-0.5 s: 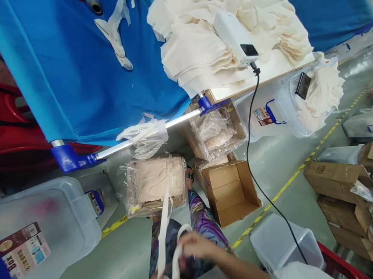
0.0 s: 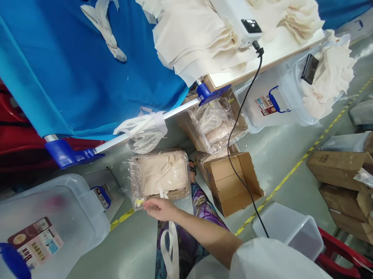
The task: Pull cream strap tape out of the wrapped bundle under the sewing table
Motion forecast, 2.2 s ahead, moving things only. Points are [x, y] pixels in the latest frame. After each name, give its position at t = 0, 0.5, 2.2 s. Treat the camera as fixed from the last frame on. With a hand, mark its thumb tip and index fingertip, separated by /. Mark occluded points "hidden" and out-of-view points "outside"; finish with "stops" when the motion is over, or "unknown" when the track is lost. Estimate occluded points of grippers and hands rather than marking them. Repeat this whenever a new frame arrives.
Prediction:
cream strap tape: [170, 244] [156, 210] [187, 158]
right hand: [145, 211]/[141, 208] [179, 198]/[175, 197] [231, 111]/[229, 112]

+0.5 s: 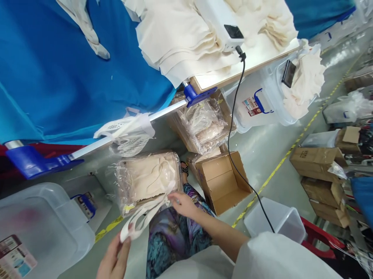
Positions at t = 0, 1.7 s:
cream strap tape: [146, 215] [178, 159]
cardboard box with plastic-wrapped bundle: [202, 124] [211, 116]
left hand: [132, 235]/[127, 227] [194, 128]/[189, 118]
right hand: [170, 201]/[166, 200] [220, 112]/[219, 113]

